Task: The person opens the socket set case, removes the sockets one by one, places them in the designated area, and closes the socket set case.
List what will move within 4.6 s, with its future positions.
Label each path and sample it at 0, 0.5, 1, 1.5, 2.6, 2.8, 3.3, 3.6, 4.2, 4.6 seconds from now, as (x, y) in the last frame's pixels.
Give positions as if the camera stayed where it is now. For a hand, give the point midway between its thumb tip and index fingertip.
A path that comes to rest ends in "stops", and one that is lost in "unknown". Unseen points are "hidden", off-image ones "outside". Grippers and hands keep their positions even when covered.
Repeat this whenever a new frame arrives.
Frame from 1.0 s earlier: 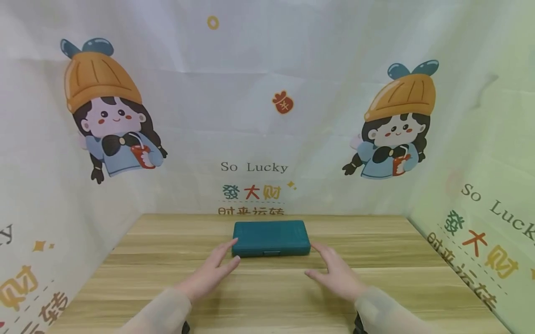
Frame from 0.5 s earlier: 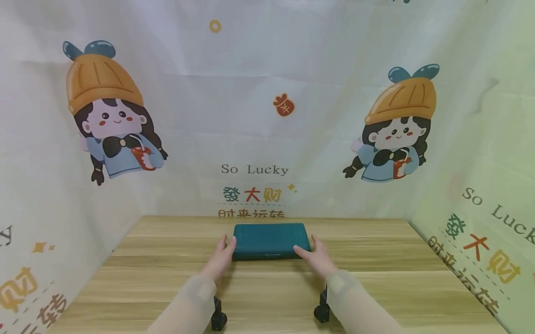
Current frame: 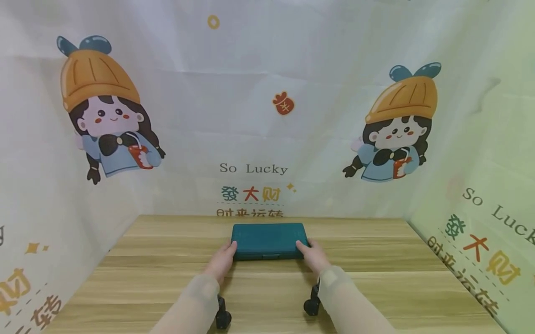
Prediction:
teal socket set case: (269, 240) (269, 244) (272, 252) (274, 258) (276, 270) stops
left hand: (230, 236) (230, 241) (230, 249) (230, 257) (229, 267) (233, 260) (256, 266) stops
right hand: (294, 234) (294, 238) (297, 245) (298, 253) (306, 266) (306, 266) (307, 267) (310, 266) (271, 284) (272, 275)

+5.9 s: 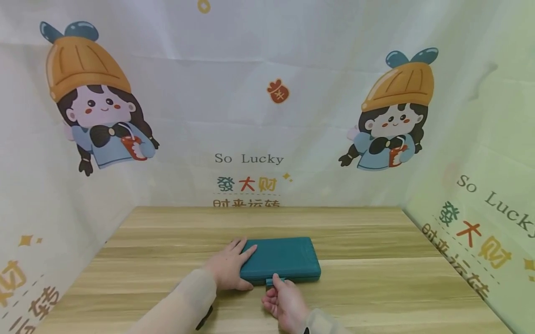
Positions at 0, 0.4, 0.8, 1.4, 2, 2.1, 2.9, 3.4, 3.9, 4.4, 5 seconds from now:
right hand: (268, 271) (267, 273) (266, 278) (289, 271) (294, 263) (295, 263) (297, 252) (296, 243) (296, 231) (303, 212) (299, 206)

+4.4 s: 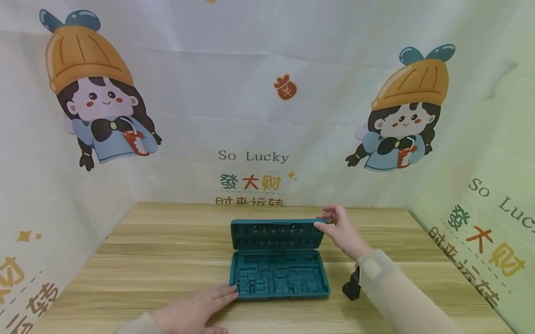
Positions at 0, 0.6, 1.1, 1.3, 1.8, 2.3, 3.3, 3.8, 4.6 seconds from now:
teal socket set case: (278, 260) (277, 256) (277, 266) (277, 269) (278, 269) (277, 268) (276, 271) (270, 267) (270, 267)
left hand: (233, 300) (231, 302) (229, 307) (230, 312) (232, 307) (232, 302) (247, 275) (246, 269) (248, 270)
right hand: (308, 212) (303, 206) (301, 211) (301, 217) (304, 222) (299, 254) (301, 273) (293, 270) (292, 262)

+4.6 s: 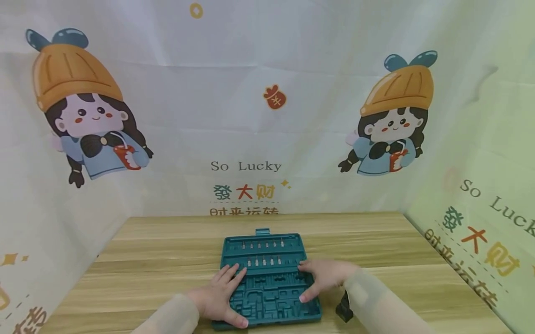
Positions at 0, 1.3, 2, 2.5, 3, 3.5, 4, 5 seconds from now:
small silver bit socket: (283, 243) (280, 243) (281, 243) (282, 245) (290, 233) (307, 240) (312, 248) (313, 250)
right hand: (288, 271) (274, 238) (274, 239) (274, 242) (281, 231) (301, 237) (306, 243) (305, 244)

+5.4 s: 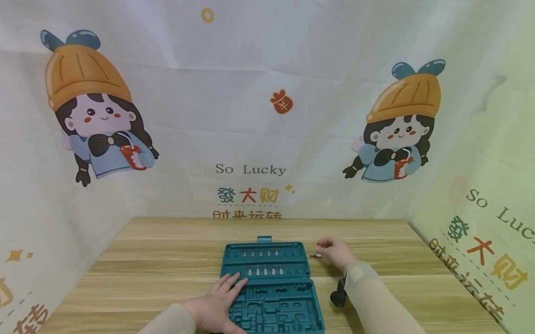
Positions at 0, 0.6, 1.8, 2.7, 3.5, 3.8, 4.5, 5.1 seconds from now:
small silver bit socket: (277, 252) (277, 252) (276, 252) (289, 238) (318, 253) stops
right hand: (306, 241) (270, 240) (269, 245) (279, 238) (310, 245) (314, 251) stops

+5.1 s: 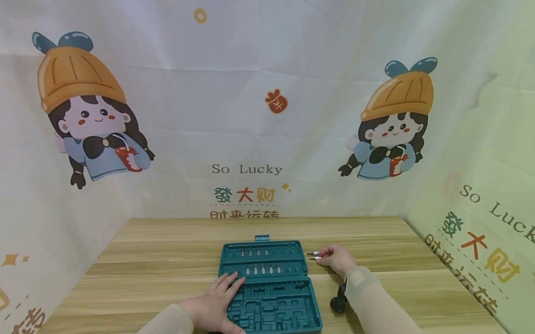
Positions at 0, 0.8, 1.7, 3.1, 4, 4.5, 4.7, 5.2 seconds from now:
small silver bit socket: (267, 251) (267, 251) (266, 252) (269, 243) (302, 246) (318, 259) (319, 263) (318, 264)
right hand: (309, 252) (278, 238) (260, 246) (261, 242) (295, 242) (309, 253) (309, 256) (309, 258)

